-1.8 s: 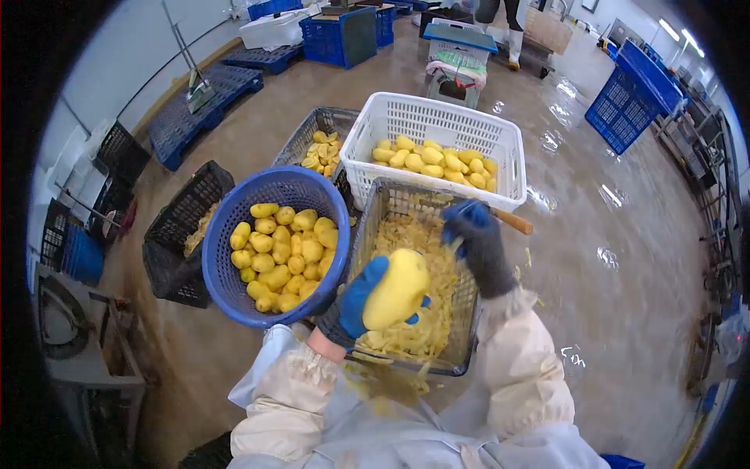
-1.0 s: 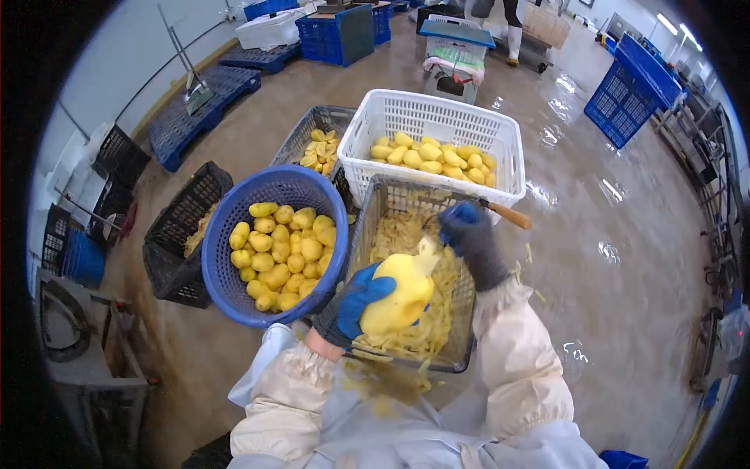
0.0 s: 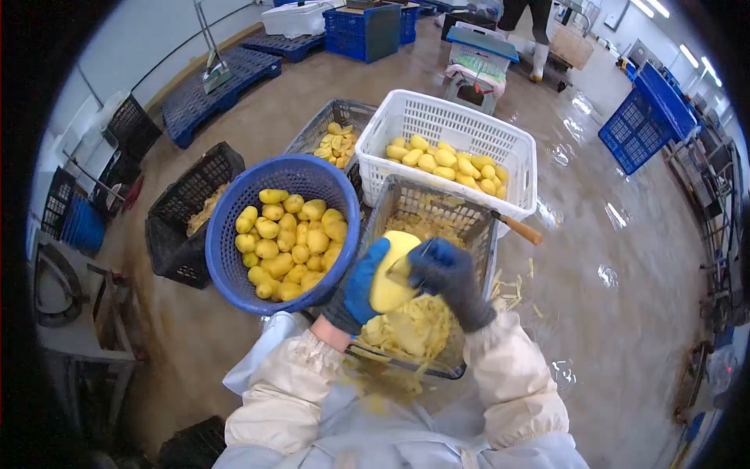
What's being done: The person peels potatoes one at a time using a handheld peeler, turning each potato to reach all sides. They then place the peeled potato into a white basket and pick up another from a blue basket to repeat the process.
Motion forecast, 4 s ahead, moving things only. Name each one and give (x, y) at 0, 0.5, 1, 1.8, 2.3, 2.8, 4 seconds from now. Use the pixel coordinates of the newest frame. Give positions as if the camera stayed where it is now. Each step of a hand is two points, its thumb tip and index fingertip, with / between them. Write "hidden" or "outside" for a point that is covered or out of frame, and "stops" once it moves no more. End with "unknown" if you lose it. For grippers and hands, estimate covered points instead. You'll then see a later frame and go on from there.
handheld metal peeler: (405, 266) (454, 232) (387, 280) (468, 227) (472, 213) (456, 221) (397, 267)
large flat oval potato: (394, 270) (394, 266) (386, 251) (398, 281) (395, 279) (396, 278) (386, 259)
left hand: (385, 245)/(414, 242) (383, 244)/(412, 239) (370, 232)/(392, 228) (403, 270)/(415, 252) (399, 264)/(415, 243) (391, 247)/(419, 242) (426, 272)/(424, 248)
right hand: (431, 246)/(429, 250) (456, 227)/(458, 231) (408, 268)/(411, 267) (463, 229)/(459, 233) (473, 221)/(470, 225) (448, 229)/(446, 236) (408, 263)/(405, 260)

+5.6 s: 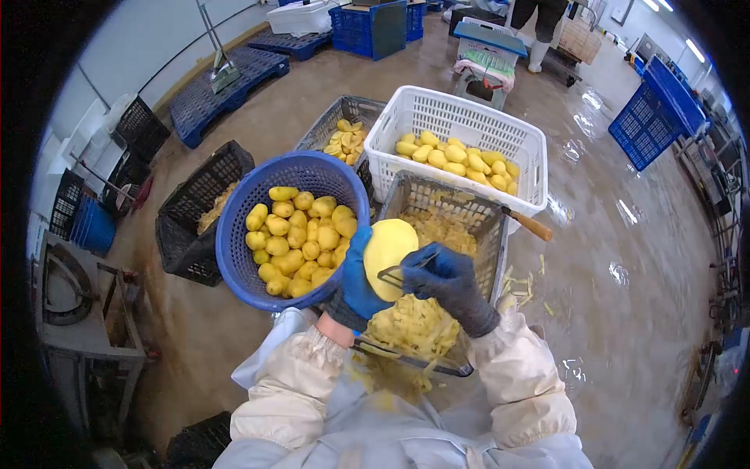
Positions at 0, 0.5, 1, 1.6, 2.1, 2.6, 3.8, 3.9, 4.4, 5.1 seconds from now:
handheld metal peeler: (402, 272) (496, 209) (482, 213) (454, 222) (437, 219) (426, 220) (466, 210) (464, 212) (427, 260) (435, 250)
large flat oval potato: (390, 258) (405, 279) (443, 188) (467, 168) stops
small yellow potato: hidden hidden hidden hidden (327, 282) (327, 221) (415, 283) (409, 263) (396, 248) (404, 253)
left hand: (383, 244)/(408, 228) (406, 265)/(439, 253) (425, 190)/(446, 189) (306, 236)/(299, 231) (350, 257)/(357, 253) (315, 205)/(333, 195) (399, 248)/(431, 252) (394, 237)/(426, 239) (385, 230)/(412, 232) (388, 230)/(411, 231)
right hand: (428, 252)/(427, 250) (504, 210)/(499, 214) (493, 219)/(485, 225) (475, 212)/(468, 218) (451, 215)/(443, 219) (432, 213)/(428, 221) (464, 212)/(459, 219) (462, 219)/(459, 222) (432, 249)/(434, 247) (442, 245)/(442, 245)

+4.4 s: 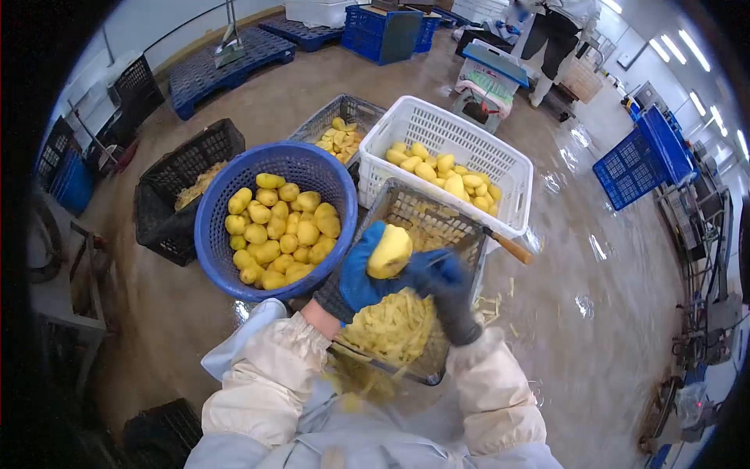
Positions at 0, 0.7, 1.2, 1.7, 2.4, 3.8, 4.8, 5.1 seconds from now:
handheld metal peeler: (420, 267) (429, 259) (390, 276) (420, 254) (406, 263) (428, 240) (425, 247) (448, 232)
small yellow potato: (389, 252) (395, 258) (389, 248) (384, 268) (379, 257) (382, 261) (377, 258) (376, 257)
left hand: (382, 232)/(406, 238) (384, 233)/(405, 238) (378, 232)/(402, 238) (369, 236)/(389, 237) (391, 254)/(388, 239) (374, 232)/(388, 235) (380, 245)/(389, 234) (384, 245)/(389, 230)
right hand: (427, 257)/(427, 255) (437, 254)/(436, 255) (412, 268)/(412, 264) (416, 254)/(418, 253) (419, 257)/(421, 253) (424, 241)/(421, 245) (426, 247)/(425, 246) (453, 231)/(449, 235)

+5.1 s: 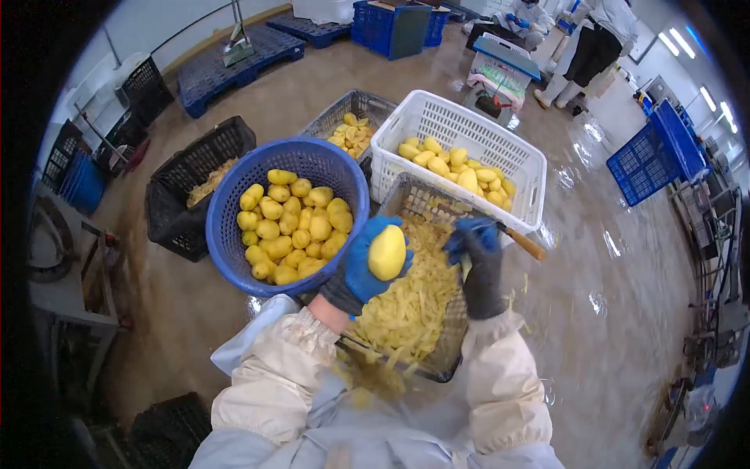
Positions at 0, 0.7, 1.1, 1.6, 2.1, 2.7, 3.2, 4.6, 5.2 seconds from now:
handheld metal peeler: (459, 227) (414, 249) (483, 225) (478, 222) (482, 223) (456, 232) (424, 246) (461, 228) (395, 265)
small yellow potato: (387, 252) (405, 247) (406, 255) (411, 256) (422, 267) (417, 266) (404, 255) (407, 268) (394, 249)
left hand: (395, 240)/(400, 225) (400, 229)/(419, 224) (399, 238)/(422, 228) (406, 239)/(423, 236) (431, 272)/(425, 224) (425, 267)/(418, 218) (391, 227)/(421, 237) (401, 241)/(426, 249) (385, 229)/(401, 233)
right hand: (464, 226)/(461, 230) (429, 241)/(429, 241) (484, 222)/(478, 223) (478, 224)/(468, 231) (475, 227)/(469, 232) (468, 232)/(461, 237) (434, 245)/(428, 249) (458, 231)/(454, 233) (408, 264)/(410, 259)

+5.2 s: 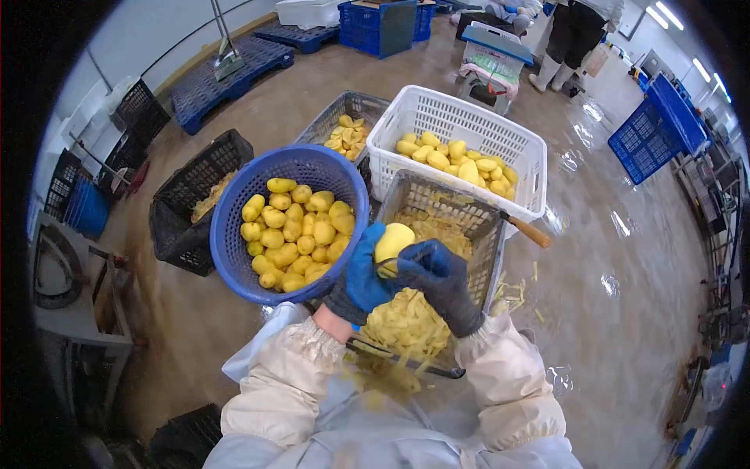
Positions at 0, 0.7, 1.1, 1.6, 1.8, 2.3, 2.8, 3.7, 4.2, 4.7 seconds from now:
handheld metal peeler: (394, 265) (467, 212) (473, 213) (476, 211) (456, 237) (469, 226) (447, 226) (438, 236) (405, 262) (464, 219)
small yellow potato: (394, 249) (399, 260) (404, 266) (406, 263) (393, 256) hidden hidden hidden hidden hidden
oblong yellow potato: hidden hidden hidden hidden hidden hidden hidden (314, 251) (397, 258) (404, 274)
left hand: (382, 230)/(399, 232) (387, 231)/(415, 240) (400, 249)/(421, 248) (391, 237)/(420, 240) (377, 236)/(402, 242) (348, 187)/(373, 178) (306, 241)/(299, 241) (315, 246)/(323, 241) (387, 230)/(407, 229) (403, 259)/(415, 243)
right hand: (406, 263)/(408, 258) (468, 222)/(468, 221) (468, 220)/(466, 223) (486, 216)/(480, 221) (473, 224)/(468, 232) (483, 224)/(474, 227) (468, 220)/(461, 224) (455, 222)/(448, 228) (419, 262)/(418, 260) (464, 221)/(462, 225)

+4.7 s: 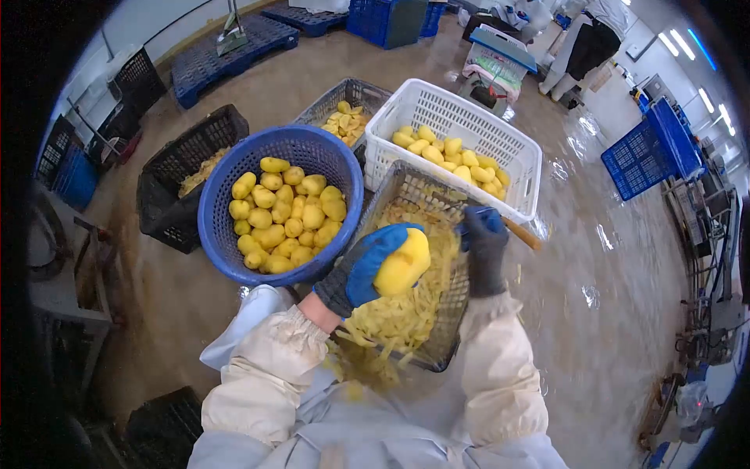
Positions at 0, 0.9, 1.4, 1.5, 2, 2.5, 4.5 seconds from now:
handheld metal peeler: (464, 213) (438, 227) (467, 211) (451, 228) (474, 210) (467, 211) (393, 256)
oblong yellow potato: (402, 263) (394, 256) (398, 258) (393, 245) (410, 265) (407, 266) (390, 240)
left hand: (403, 247)/(415, 233) (392, 227)/(416, 227) (387, 224)/(416, 229) (384, 219)/(414, 224) (413, 243)/(423, 225) (404, 240)/(418, 221) (396, 231)/(405, 217)
right hand: (464, 215)/(461, 219) (442, 230)/(439, 232) (467, 216)/(463, 218) (456, 223)/(453, 225) (479, 217)/(470, 219) (466, 217)/(460, 219) (402, 261)/(405, 252)

